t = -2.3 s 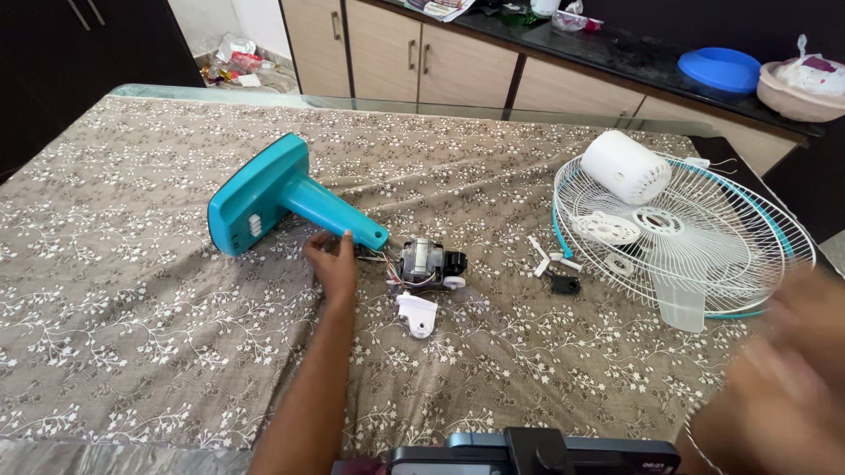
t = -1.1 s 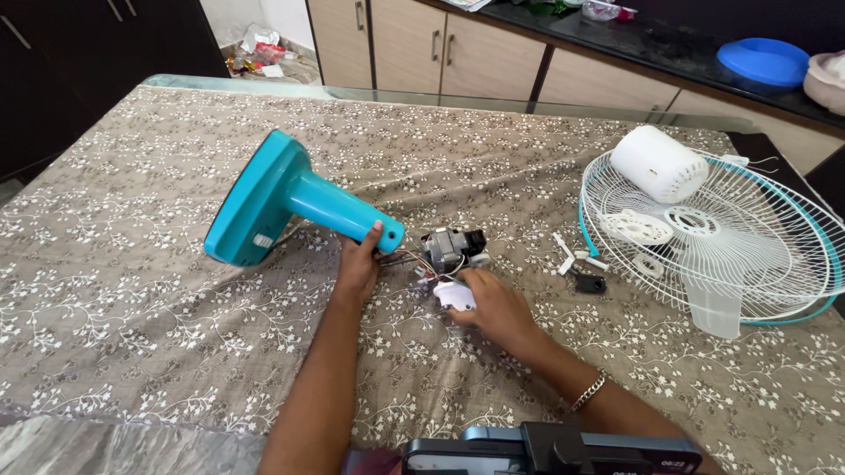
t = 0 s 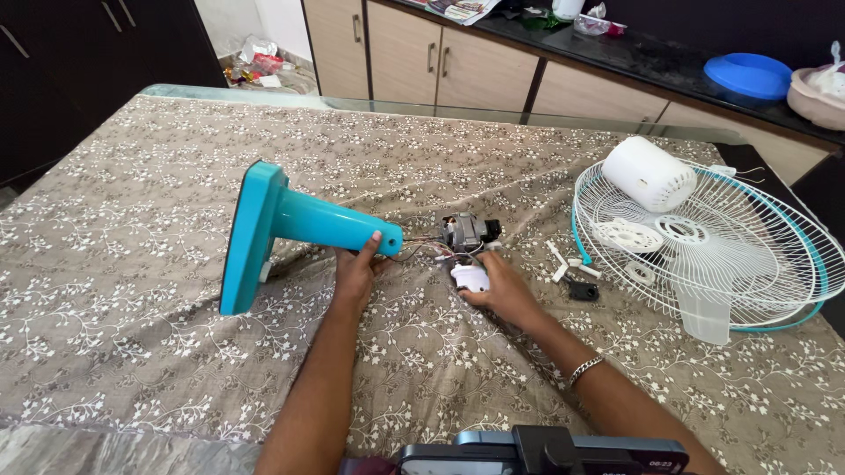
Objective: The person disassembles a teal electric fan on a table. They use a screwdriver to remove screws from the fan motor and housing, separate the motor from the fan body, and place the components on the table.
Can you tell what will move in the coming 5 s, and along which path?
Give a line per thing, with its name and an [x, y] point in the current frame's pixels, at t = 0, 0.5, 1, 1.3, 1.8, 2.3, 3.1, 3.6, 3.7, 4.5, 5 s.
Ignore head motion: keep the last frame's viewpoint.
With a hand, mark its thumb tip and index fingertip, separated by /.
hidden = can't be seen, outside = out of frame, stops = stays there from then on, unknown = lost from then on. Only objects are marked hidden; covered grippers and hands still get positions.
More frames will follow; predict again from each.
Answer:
teal fan base: [288, 227] [289, 236] [288, 228] [288, 226] [289, 228] [283, 231] [260, 250] [269, 250] [269, 250] [287, 239] [274, 227]
green-handled screwdriver: hidden [485, 274] [520, 228] hidden hidden hidden hidden hidden hidden hidden hidden
left hand: [377, 235]/[352, 223] [374, 232]/[360, 225] [375, 232]/[360, 225] [375, 230]/[360, 224] [378, 231]/[363, 225] [374, 230]/[353, 223] [358, 240]/[352, 228] [366, 239]/[354, 226] [367, 239]/[356, 227] [376, 232]/[362, 226] [372, 230]/[353, 225]
right hand: [458, 296]/[475, 260] [473, 275]/[473, 264] [502, 234]/[501, 238] [474, 248]/[489, 205] [465, 266]/[453, 207] [462, 262]/[462, 208] [479, 262]/[483, 218] [474, 268]/[475, 209] [471, 268]/[473, 211] [467, 284]/[489, 252] [477, 296]/[489, 266]

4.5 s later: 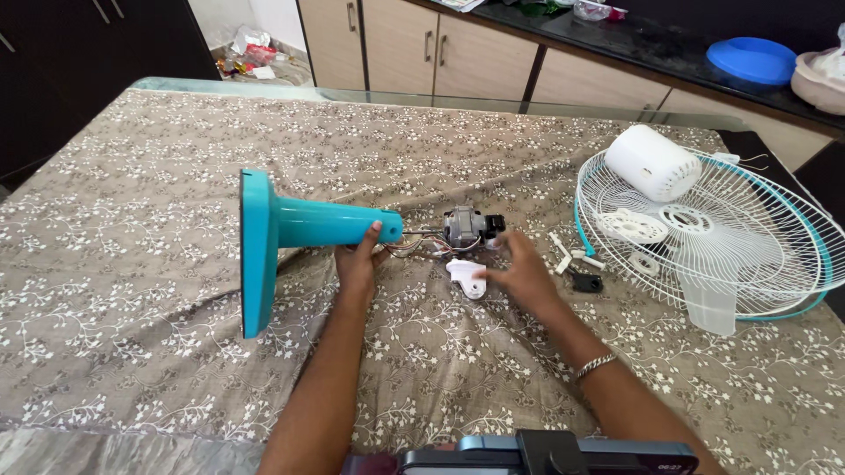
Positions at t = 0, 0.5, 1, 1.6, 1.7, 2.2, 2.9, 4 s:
teal fan base: [287, 234] [272, 222] [278, 229] [314, 224] [317, 229] [327, 259] [324, 253] [467, 250]
white plastic bracket: [467, 277] [481, 269] [488, 251] [496, 252] [495, 252] [497, 254] [491, 256] hidden
left hand: [377, 225]/[362, 219] [373, 223]/[353, 218] [379, 229]/[360, 220] [408, 235]/[391, 231] [409, 236]/[393, 232] [429, 281]/[409, 285] [295, 175]/[304, 182] [383, 207]/[418, 211]
right hand: [470, 277]/[492, 244] [479, 288]/[492, 258] [500, 272]/[495, 254] [490, 269]/[502, 276] [489, 270]/[500, 277] [488, 274]/[497, 278] [483, 273]/[489, 271] [535, 296]/[530, 258]

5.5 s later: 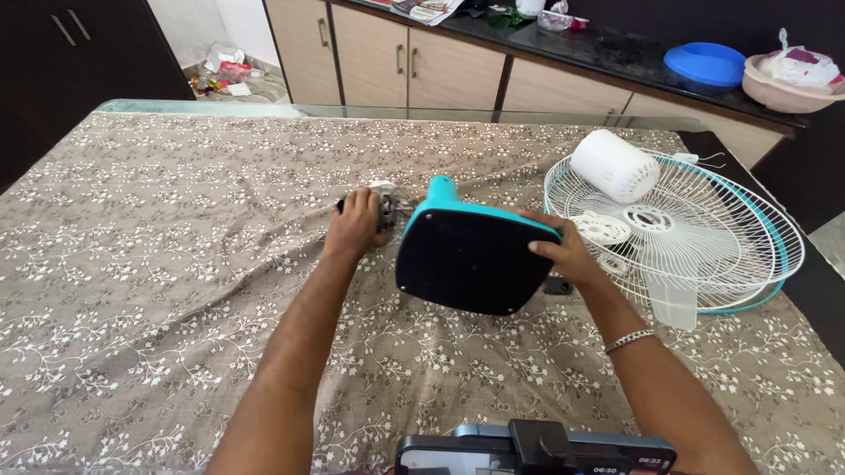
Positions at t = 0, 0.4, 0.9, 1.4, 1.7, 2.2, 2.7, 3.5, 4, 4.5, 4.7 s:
teal fan base: [473, 251] [454, 241] [453, 238] [461, 240] [462, 238] [470, 238] [479, 237] [479, 242] [475, 245] [458, 258] [458, 263]
green-handled screwdriver: hidden hidden hidden hidden hidden [468, 286] [462, 277] [541, 257] stops
left hand: [388, 241]/[374, 194] [385, 230]/[373, 192] [387, 233]/[382, 215] [428, 259]/[399, 237] [422, 260]/[402, 240] [422, 260]/[408, 246] [425, 260]/[415, 243] [413, 224]/[421, 201] [410, 230]/[409, 212] [408, 224]/[406, 204] [409, 225]/[405, 204]
right hand: [533, 249]/[518, 218] [505, 237]/[494, 207] [507, 223]/[507, 205] [518, 271]/[518, 236] [472, 302]/[450, 276] [468, 296]/[468, 259] [476, 286]/[470, 279] [500, 268]/[547, 251] [515, 263]/[538, 258] [497, 273]/[527, 256] [503, 271]/[522, 257]

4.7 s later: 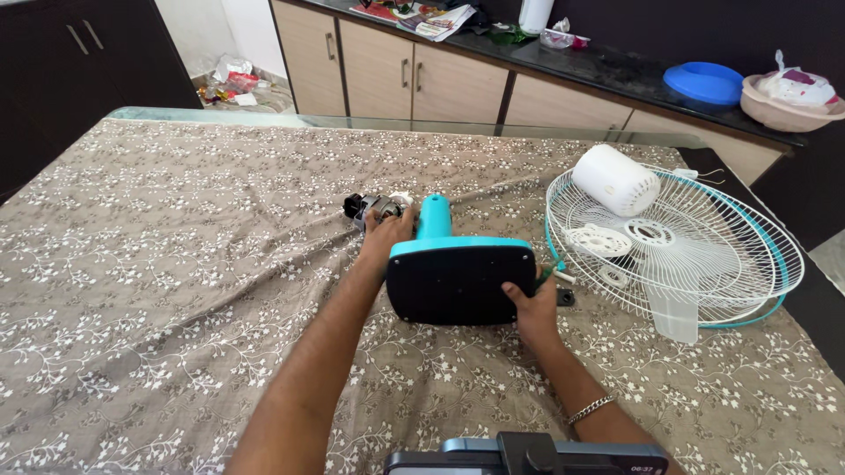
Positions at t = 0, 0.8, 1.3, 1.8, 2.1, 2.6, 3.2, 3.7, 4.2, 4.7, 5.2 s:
teal fan base: [459, 272] [493, 253] [489, 248] [487, 249] [476, 262] [465, 274] [454, 268] [456, 259] [459, 254] [476, 250] [474, 247]
green-handled screwdriver: [545, 273] hidden hidden hidden hidden hidden [539, 275] [533, 271] [538, 271] [493, 254] [470, 266]
left hand: [412, 233]/[409, 213] [422, 251]/[412, 227] [402, 264]/[400, 238] [399, 263]/[395, 240] [392, 257]/[392, 248] [400, 257]/[400, 243] [384, 247]/[375, 245] [385, 248]/[380, 227] [427, 267]/[395, 221] [448, 258]/[430, 210] [440, 249]/[422, 217]
right hand: [504, 281]/[523, 267] [548, 269]/[523, 256] [543, 266]/[516, 256] [541, 267]/[513, 259] [535, 273]/[509, 258] [529, 282]/[515, 267] [507, 282]/[514, 268] [493, 276]/[518, 264] [501, 277]/[528, 274] [495, 276]/[498, 255] [456, 274]/[461, 259]

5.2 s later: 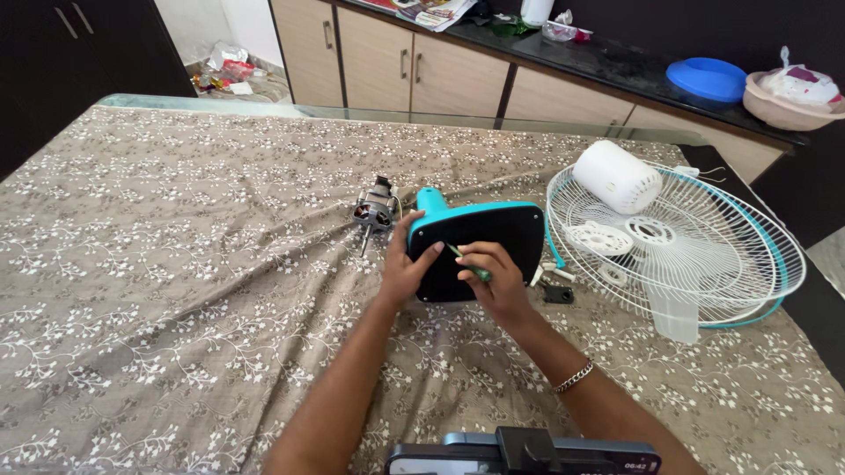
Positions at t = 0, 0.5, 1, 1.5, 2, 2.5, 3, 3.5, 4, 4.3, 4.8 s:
green-handled screwdriver: [471, 265] [449, 261] [444, 261] [442, 265] [432, 255] [419, 251] [420, 256] [425, 265] [412, 255] [411, 256] [423, 259]
left hand: [441, 247]/[422, 214] [435, 253]/[417, 217] [435, 254]/[418, 219] [433, 254]/[418, 221] [429, 251]/[419, 223] [418, 245]/[412, 219] stops
right hand: [458, 274]/[463, 259] [444, 270]/[452, 263] [439, 274]/[446, 268] [434, 277]/[445, 275] [426, 281]/[437, 272] [421, 282]/[409, 273] [425, 281]/[401, 275] [420, 285]/[406, 278] [407, 291]/[400, 283] [410, 293]/[401, 285] [424, 289]/[417, 282]

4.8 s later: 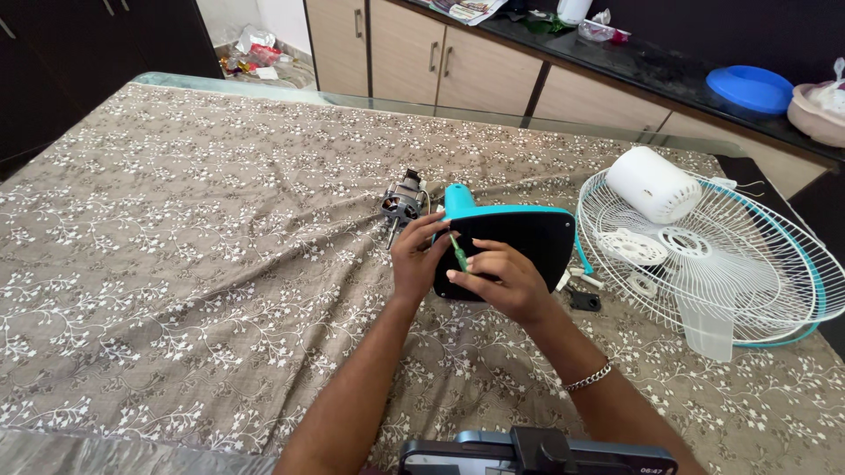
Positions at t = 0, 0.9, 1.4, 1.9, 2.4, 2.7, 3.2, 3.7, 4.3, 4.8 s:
green-handled screwdriver: [458, 253] [452, 246] [458, 259] [454, 256] [451, 248] [454, 253] [453, 248] [451, 256] [511, 262] [508, 286]
right hand: [456, 283]/[451, 276] [456, 278]/[448, 270] [453, 286]/[446, 279] [448, 288]/[441, 281] [449, 289]/[442, 280] [449, 287]/[442, 281] [452, 286]/[446, 281] [454, 276]/[449, 263] [498, 263]/[499, 252] [491, 285]/[497, 279]

